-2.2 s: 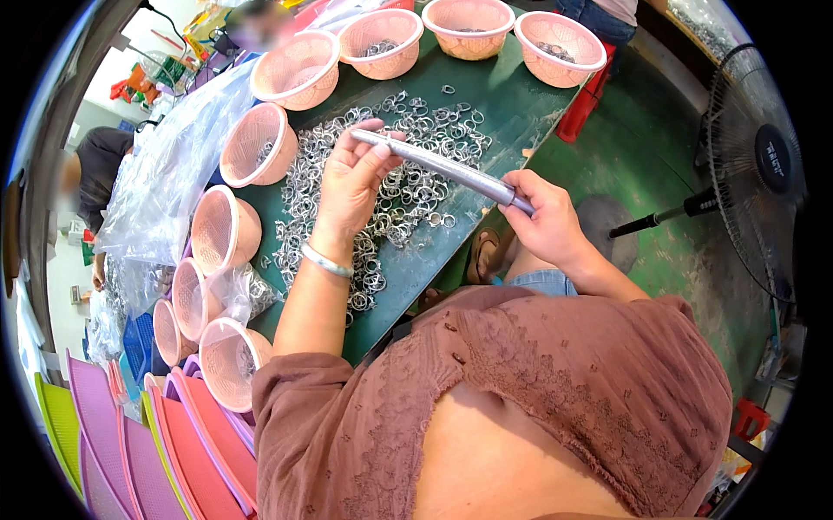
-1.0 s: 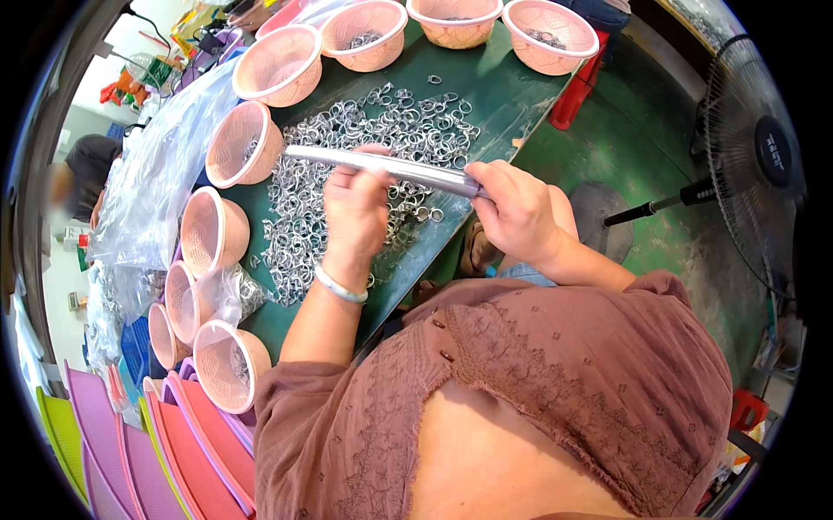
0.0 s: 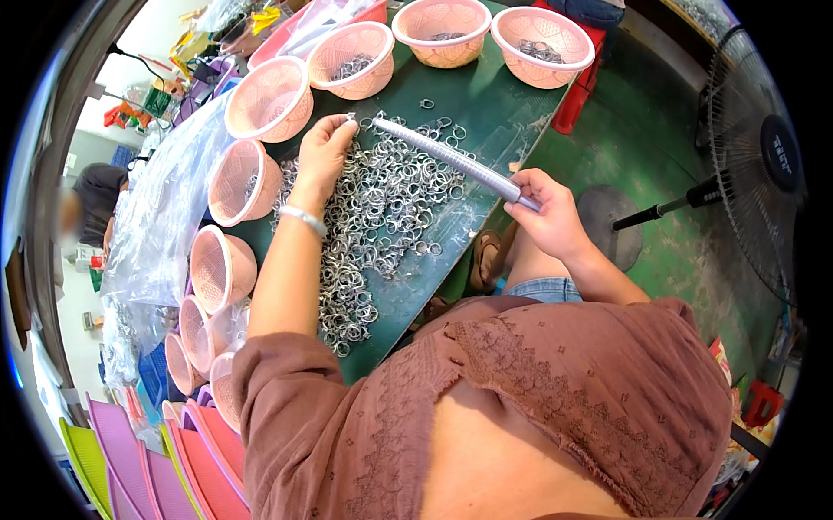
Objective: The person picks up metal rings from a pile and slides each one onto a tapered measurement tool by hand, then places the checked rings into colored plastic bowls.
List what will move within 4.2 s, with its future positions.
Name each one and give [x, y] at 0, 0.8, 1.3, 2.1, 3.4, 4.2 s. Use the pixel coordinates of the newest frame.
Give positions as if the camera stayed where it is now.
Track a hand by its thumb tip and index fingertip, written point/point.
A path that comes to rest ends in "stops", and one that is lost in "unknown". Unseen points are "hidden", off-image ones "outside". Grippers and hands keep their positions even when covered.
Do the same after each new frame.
tapered metal ring sizing stick: [459, 160] [427, 183] [396, 200] [385, 217] [457, 159] [499, 142]
silver metal ring: [350, 117] [352, 165] [401, 200] [390, 217] [311, 175] [358, 64]
left hand: [353, 121]/[354, 122] [354, 170]/[355, 153] [402, 216]/[408, 184] [394, 231]/[395, 200] [296, 183]/[317, 163] [317, 58]/[353, 51]
right hand: [508, 205]/[510, 186] [507, 214]/[503, 196] [492, 222]/[484, 205] [483, 225]/[475, 214] [518, 206]/[520, 185] [540, 197]/[545, 182]

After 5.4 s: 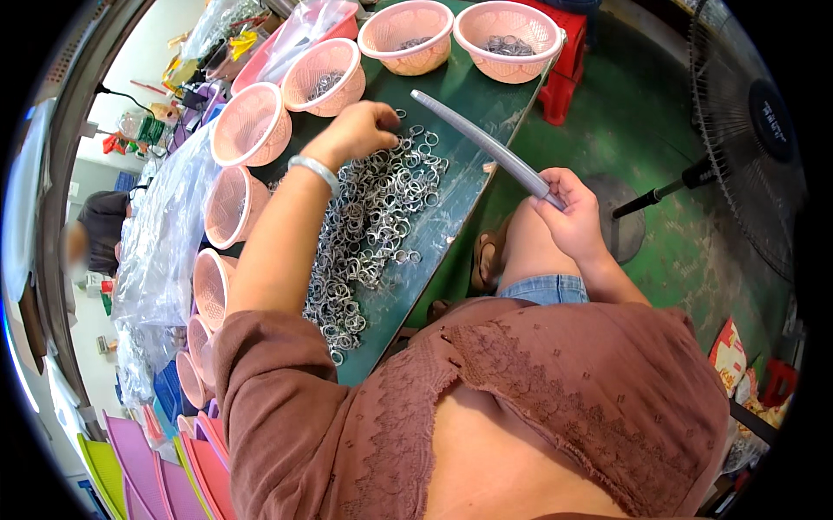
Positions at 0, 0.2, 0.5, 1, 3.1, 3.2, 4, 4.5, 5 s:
tapered metal ring sizing stick: [492, 147] [481, 151] [466, 164] [431, 173] [498, 130] [498, 131] [486, 153] [454, 168] [425, 183]
silver metal ring: hidden [392, 143] [361, 129] [418, 167] hidden hidden hidden hidden hidden
small silver metal ring: hidden hidden hidden hidden hidden hidden [394, 123] [407, 149] [380, 176]
left hand: [393, 142]/[395, 126] [394, 151]/[391, 138] [342, 127]/[362, 115] [415, 177]/[421, 152] [319, 79]/[306, 64] [335, 84]/[326, 70] [394, 123]/[395, 124] [403, 155]/[394, 119] [379, 188]/[365, 137]
right hand: [536, 198]/[539, 183] [527, 201]/[530, 184] [518, 208]/[519, 191] [500, 207]/[500, 189] [546, 187]/[548, 168] [545, 187]/[547, 169] [533, 200]/[535, 182] [519, 206]/[519, 188] [514, 214]/[511, 196]

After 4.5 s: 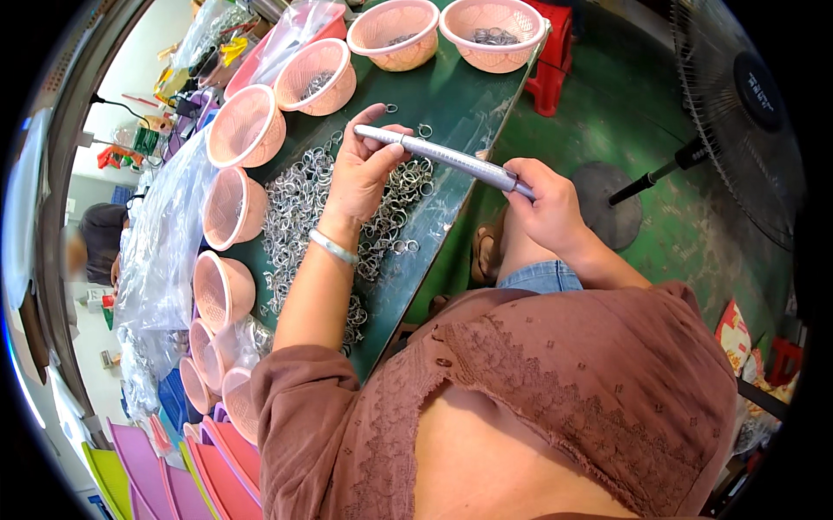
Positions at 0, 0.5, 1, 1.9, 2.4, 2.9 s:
tapered metal ring sizing stick: [446, 156] [419, 171] [398, 190] [372, 213] [382, 202] [403, 191]
small silver metal ring: [400, 140] [374, 166] [352, 192] [326, 229] [313, 225] [261, 238]
left hand: [395, 146]/[385, 112] [373, 178]/[357, 129] [352, 209]/[331, 153] [329, 245]/[299, 190] [313, 236]/[279, 197] [260, 244]/[261, 231]
right hand: [513, 190]/[512, 171] [509, 198]/[504, 179] [495, 205]/[485, 188] [468, 210]/[451, 193] [448, 223]/[441, 205] [469, 220]/[460, 199]

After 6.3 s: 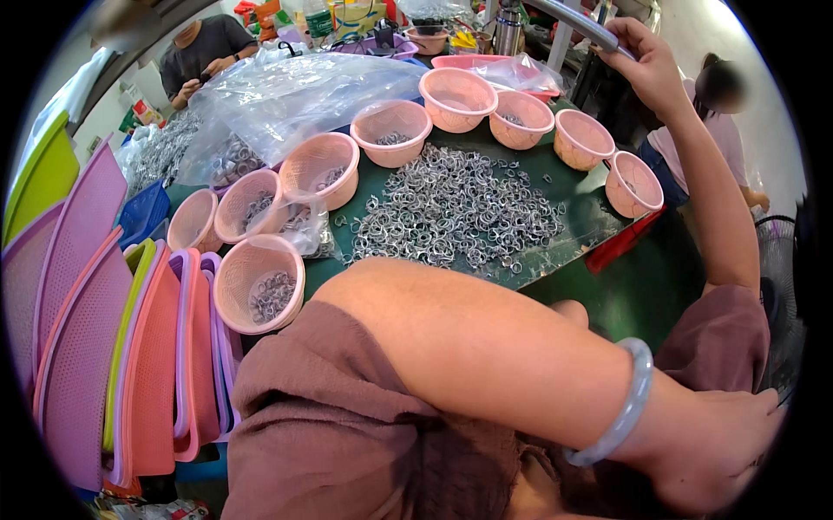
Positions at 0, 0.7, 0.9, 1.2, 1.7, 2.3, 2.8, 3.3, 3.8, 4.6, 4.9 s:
tapered metal ring sizing stick: [569, 16] [554, 79] [549, 98] [523, 152] [518, 217] [482, 243] [465, 257] [447, 251] [447, 252] [498, 240] [490, 245]
silver metal ring: hidden hidden hidden [394, 187] [408, 180] [415, 198] [473, 258] [471, 258] [465, 259] hidden hidden
right hand: [606, 53]/[601, 36] [572, 96]/[574, 74] [564, 141]/[564, 118] [552, 226]/[557, 205] [546, 274]/[549, 255] [530, 281]/[532, 264] [527, 291]/[528, 271] [513, 286]/[514, 265] [509, 290]/[509, 271] [533, 289]/[536, 270] [526, 291]/[529, 272]

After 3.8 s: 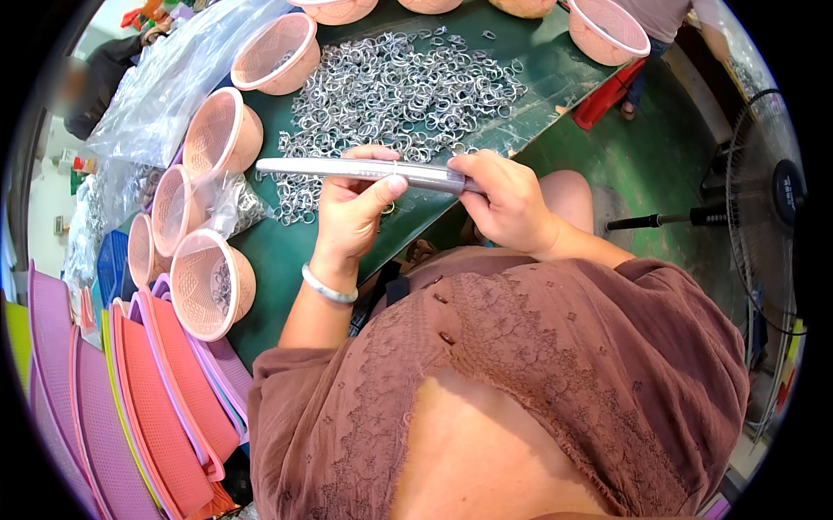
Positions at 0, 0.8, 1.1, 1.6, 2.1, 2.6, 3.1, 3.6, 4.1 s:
tapered metal ring sizing stick: [370, 169] [441, 127] [432, 136] [432, 136] [432, 144] [420, 152] [372, 166] [402, 151] [418, 140]
silver metal ring: [394, 170] hidden hidden hidden hidden hidden hidden [285, 182] [321, 188]
silver metal ring: hidden hidden hidden [377, 164] [322, 127] [359, 139] [396, 166] [277, 155] [310, 170]
left hand: [400, 184]/[390, 155] [329, 175]/[331, 163] [364, 177]/[364, 163] [368, 169]/[373, 158] [311, 131]/[319, 131] [360, 153]/[349, 115] [401, 182]/[401, 147] [270, 157]/[285, 145] [279, 178]/[312, 149]
right hand: [469, 190]/[458, 169] [505, 177]/[502, 153] [496, 183]/[493, 157] [494, 183]/[491, 158] [499, 186]/[497, 163] [492, 185]/[489, 163] [474, 173]/[464, 158] [476, 183]/[471, 158] [483, 184]/[479, 160]

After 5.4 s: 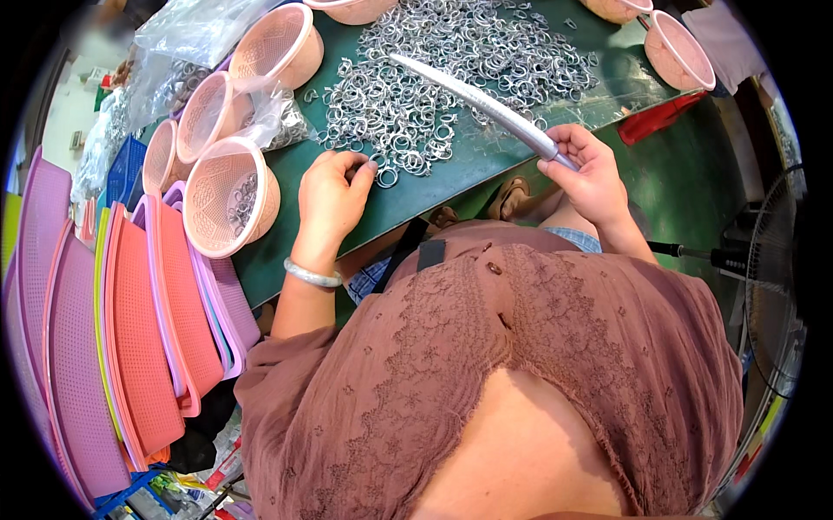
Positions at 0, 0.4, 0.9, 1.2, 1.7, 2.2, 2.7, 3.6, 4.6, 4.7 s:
tapered metal ring sizing stick: [487, 105] [490, 107] [487, 108] [486, 108] [469, 130] [465, 143] [463, 133] [415, 124] [413, 115] [413, 115]
silver metal ring: hidden hidden hidden [352, 150] [336, 118] [352, 110] [355, 102] [429, 124] [433, 117] [433, 116]
left hand: [367, 167]/[363, 164] [355, 151]/[356, 149] [354, 163]/[340, 140] [358, 160]/[342, 149] [328, 129]/[337, 115] [354, 109]/[353, 100] [354, 104]/[360, 92] [435, 137]/[434, 109] stops

